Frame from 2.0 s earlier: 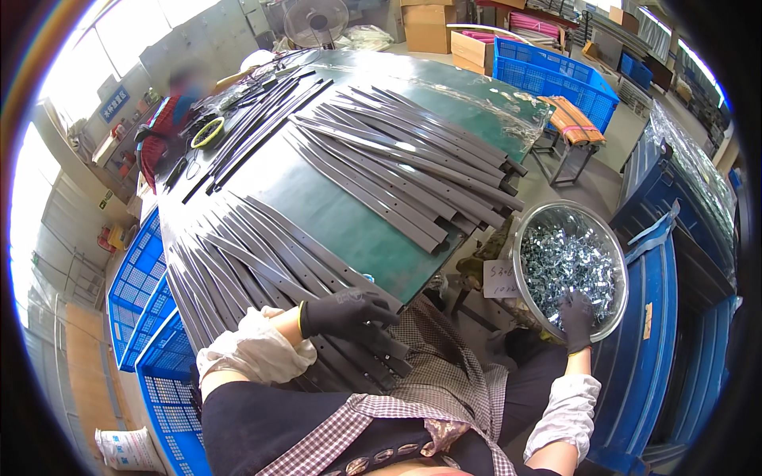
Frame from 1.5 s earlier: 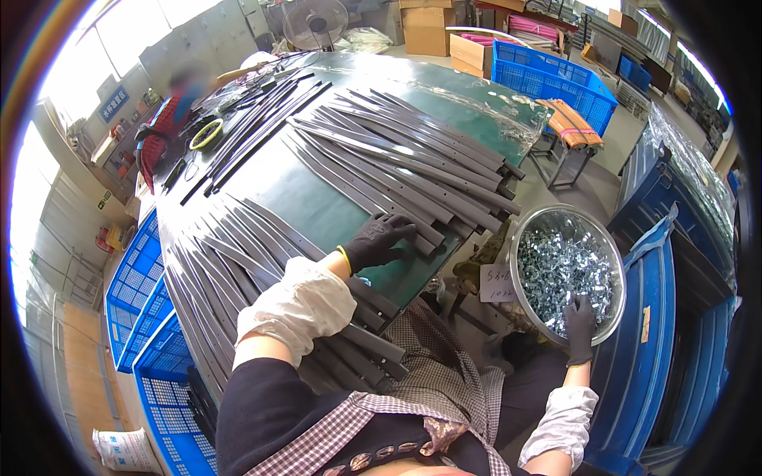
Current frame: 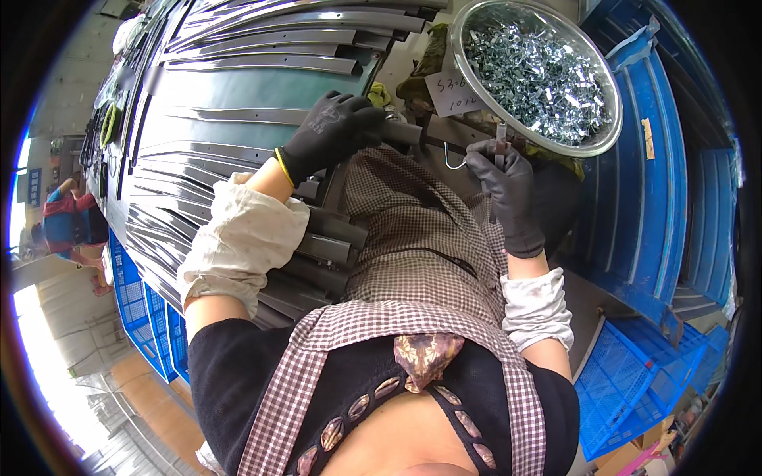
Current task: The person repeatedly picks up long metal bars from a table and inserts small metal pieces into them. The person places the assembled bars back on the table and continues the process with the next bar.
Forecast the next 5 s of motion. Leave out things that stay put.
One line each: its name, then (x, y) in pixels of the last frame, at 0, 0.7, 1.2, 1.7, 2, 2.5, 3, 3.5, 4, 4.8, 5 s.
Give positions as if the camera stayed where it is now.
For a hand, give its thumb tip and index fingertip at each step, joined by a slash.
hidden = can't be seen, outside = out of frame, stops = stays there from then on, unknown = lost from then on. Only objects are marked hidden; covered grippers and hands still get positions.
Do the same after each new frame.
long dark metal bar: (280, 117) (288, 118) (291, 116) (290, 123) (290, 123) (286, 122) (266, 130) (197, 226) hidden hidden hidden
long dark metal bar: (260, 61) (260, 61) (260, 61) (260, 61) (260, 61) (260, 61) (260, 61) (260, 61) (248, 65) (272, 103) (273, 104)
thin metal insertion tool: (500, 149) (445, 173) (438, 171) (430, 144) (441, 142) (437, 158) (475, 157) hidden hidden hidden hidden
small silver metal clip: (451, 161) (402, 173) (423, 165) (419, 139) hidden hidden hidden hidden hidden hidden hidden
left hand: (373, 139)/(385, 110) (392, 206)/(399, 190) (384, 170)/(403, 142) (384, 165)/(400, 140) (380, 153)/(398, 127) (383, 156)/(400, 128) (394, 166)/(420, 137) (344, 241)/(354, 224) (317, 94)/(316, 54) (365, 122)/(368, 106) (379, 112)/(383, 96)
right hand: (471, 156)/(469, 154) (410, 196)/(410, 185) (415, 200)/(426, 165) (414, 174)/(419, 161) (441, 155)/(446, 151) (436, 165)/(443, 160) (480, 164)/(485, 160) (540, 117)/(553, 97) (541, 112)/(548, 111) (562, 94)/(565, 97) (559, 96)/(557, 88)

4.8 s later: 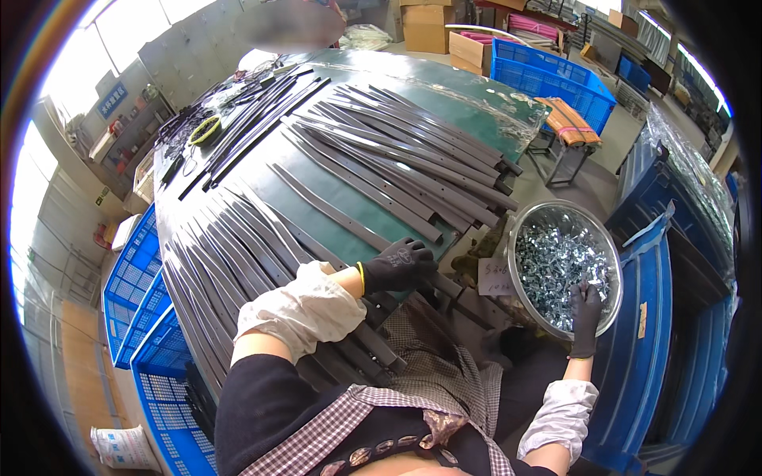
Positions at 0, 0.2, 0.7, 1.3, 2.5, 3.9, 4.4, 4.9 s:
long dark metal bar: (357, 230) (357, 230) (359, 233) (363, 238) (369, 245) stops
thin metal insertion tool: hidden hidden (550, 330) (515, 336) (499, 329) (466, 308) (482, 322) (475, 325)
small silver metal clip: hidden hidden hidden (485, 321) (471, 334) hidden hidden hidden
left hand: (424, 281)/(430, 270) (436, 276)/(443, 265) (430, 282)/(441, 270) (424, 281)/(439, 268) (436, 318)/(455, 302) (429, 303)/(446, 288) stops
right hand: (573, 287)/(575, 290) (570, 289)/(571, 282) (553, 305)/(548, 302) (493, 336)/(491, 327) (479, 332)/(481, 316) (453, 326)/(462, 314) (480, 329)/(481, 328) (474, 330)/(475, 331)

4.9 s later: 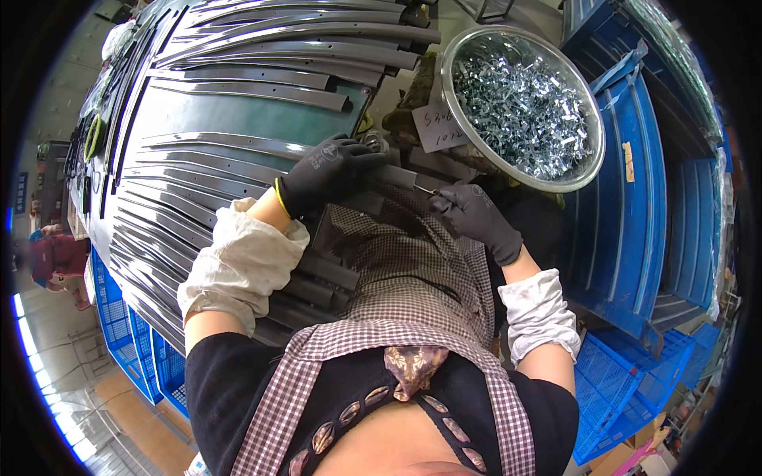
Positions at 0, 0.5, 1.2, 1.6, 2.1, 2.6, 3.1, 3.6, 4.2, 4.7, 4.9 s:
long dark metal bar: (277, 148) (277, 148) (203, 190) hidden hidden hidden hidden hidden hidden hidden hidden
long dark metal bar: (250, 89) (250, 89) (250, 89) (236, 92) (251, 129) (261, 150) (264, 153) stops
thin metal insertion tool: (435, 194) (444, 194) hidden hidden (544, 136) (467, 190) (410, 230) (420, 206) (401, 181) (420, 202) (413, 193)
small silver metal clip: hidden hidden hidden hidden hidden (432, 189) (386, 218) (404, 206) (388, 180) hidden hidden
left hand: (370, 185)/(386, 158) (371, 186)/(389, 158) (292, 152)/(284, 149) (315, 114)/(319, 92) (355, 159)/(364, 142) (363, 171)/(369, 146) (377, 231)/(379, 219) (361, 202)/(379, 178) (365, 200)/(380, 175) (361, 188)/(384, 168) (364, 188)/(384, 167)
right hand: (435, 202)/(437, 201) (444, 200)/(451, 196) (529, 134)/(534, 129) (539, 130)/(543, 137) (529, 135)/(522, 139) (451, 198)/(442, 196) (401, 242)/(398, 223) (397, 229)/(406, 208) (395, 203)/(399, 194) (425, 211)/(427, 208) (414, 201)/(420, 199)

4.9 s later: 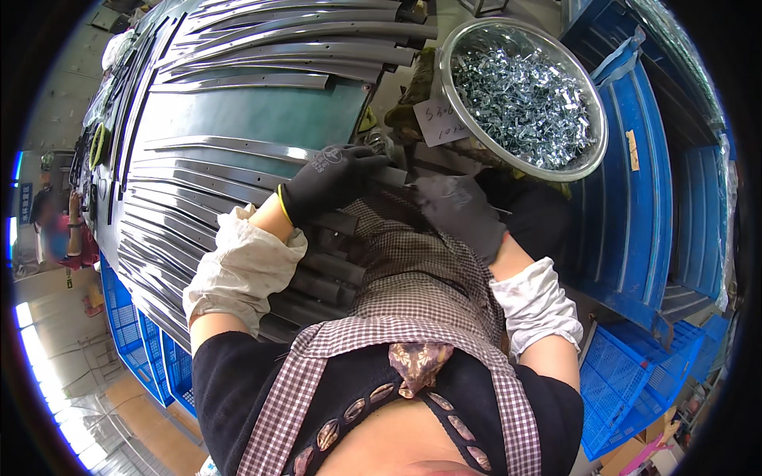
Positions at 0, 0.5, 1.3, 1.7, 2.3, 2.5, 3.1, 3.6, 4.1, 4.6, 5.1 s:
long dark metal bar: (272, 150) (253, 145) (240, 161) (240, 161) (240, 161) (240, 161) (240, 161) (240, 161) hidden hidden hidden
long dark metal bar: (239, 81) (239, 81) (227, 85) (268, 131) (284, 136) (292, 139) (292, 139) (292, 138) (290, 137) (284, 139) (269, 154)
thin metal insertion tool: (417, 187) hidden hidden hidden (417, 220) (409, 231) hidden hidden hidden hidden hidden
small silver metal clip: hidden hidden hidden hidden (406, 200) (406, 198) (417, 204) (412, 180) hidden hidden hidden
left hand: (368, 184)/(387, 162) (346, 157)/(352, 138) (293, 96)/(294, 73) (367, 153)/(370, 135) (370, 170)/(377, 158) (387, 207)/(388, 192) (396, 223)/(414, 209) (385, 190)/(402, 160) (382, 176)/(402, 148) (381, 180)/(404, 152) (383, 191)/(413, 159)
right hand: (419, 195)/(424, 192) (509, 147)/(515, 140) (526, 130)/(536, 136) (527, 123)/(528, 130) (419, 221)/(410, 204) (412, 234)/(406, 214) (403, 234)/(410, 207) (415, 197)/(426, 180) (431, 195)/(442, 185) (428, 190)/(437, 186) (492, 172)/(501, 175)

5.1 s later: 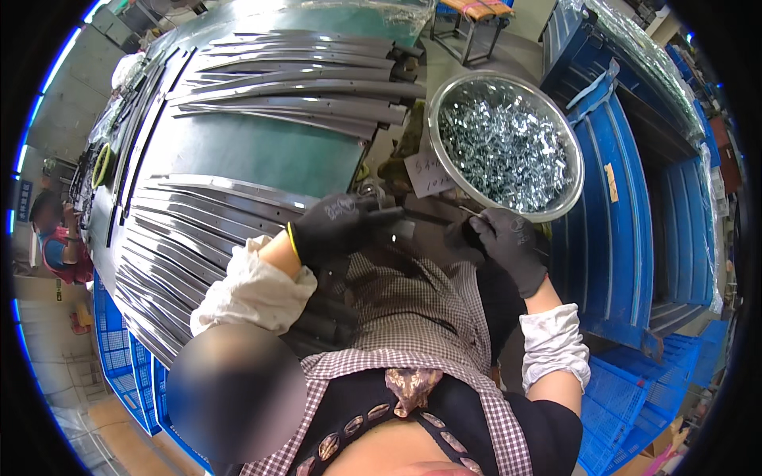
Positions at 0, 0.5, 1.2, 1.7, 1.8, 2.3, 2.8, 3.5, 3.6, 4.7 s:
long dark metal bar: (276, 117) (276, 117) (290, 164) (286, 174) (284, 178) (267, 173) (284, 181) (300, 183) stops
thin metal insertion tool: hidden hidden hidden (530, 189) (522, 191) (452, 237) (438, 252) (417, 250) (413, 252) (433, 222)
small silver metal clip: hidden hidden hidden hidden hidden (420, 252) (401, 261) (402, 254) (400, 251) hidden
left hand: (377, 237)/(405, 209) (324, 183)/(331, 146) (323, 182)/(335, 163) (327, 185)/(330, 170) (329, 186)/(327, 175) (297, 190)/(301, 181) (354, 202)/(360, 189) (379, 270)/(407, 248) (377, 270)/(406, 249) (377, 220)/(395, 193)
right hand: (476, 219)/(485, 221) (498, 178)/(513, 153) (510, 167)/(512, 162) (511, 183)/(507, 180) (501, 195)/(497, 191) (433, 251)/(429, 242) (413, 261)/(407, 251) (402, 264)/(407, 235) (401, 268)/(402, 239) (436, 230)/(436, 223)

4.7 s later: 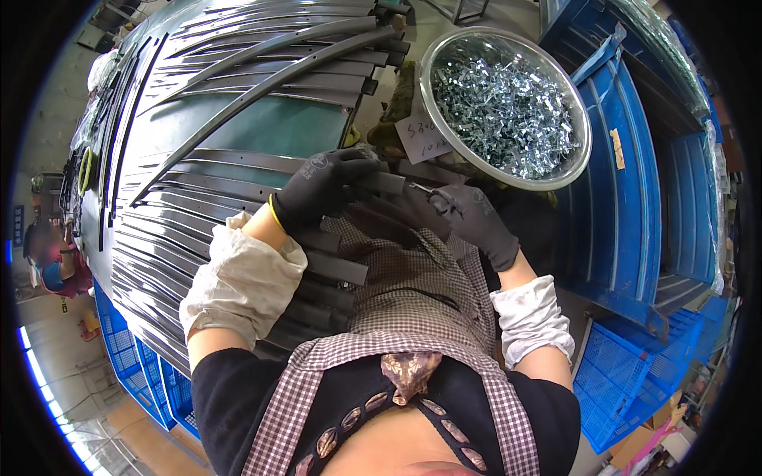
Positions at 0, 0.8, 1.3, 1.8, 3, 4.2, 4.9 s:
long dark metal bar: (274, 163) (274, 167) (258, 225) (218, 269) (245, 273) stops
long dark metal bar: (248, 98) (248, 98) (248, 98) (248, 98) (280, 131) (284, 156) (284, 156)
thin metal insertion tool: (429, 192) (423, 199) hidden hidden (524, 127) (437, 222) (435, 205)
small silver metal clip: hidden hidden hidden hidden hidden (399, 223) (414, 211)
left hand: (366, 194)/(384, 164) (363, 191)/(384, 165) (373, 257)/(413, 219) (345, 282)/(360, 243) (283, 140)/(288, 123) (386, 243)/(395, 222) (391, 217)/(414, 184)
right hand: (433, 201)/(432, 192) (424, 202)/(430, 196) (499, 144)/(509, 131) (512, 133)/(515, 126) (520, 136)/(519, 135) (411, 240)/(409, 218) (424, 226)/(419, 205)

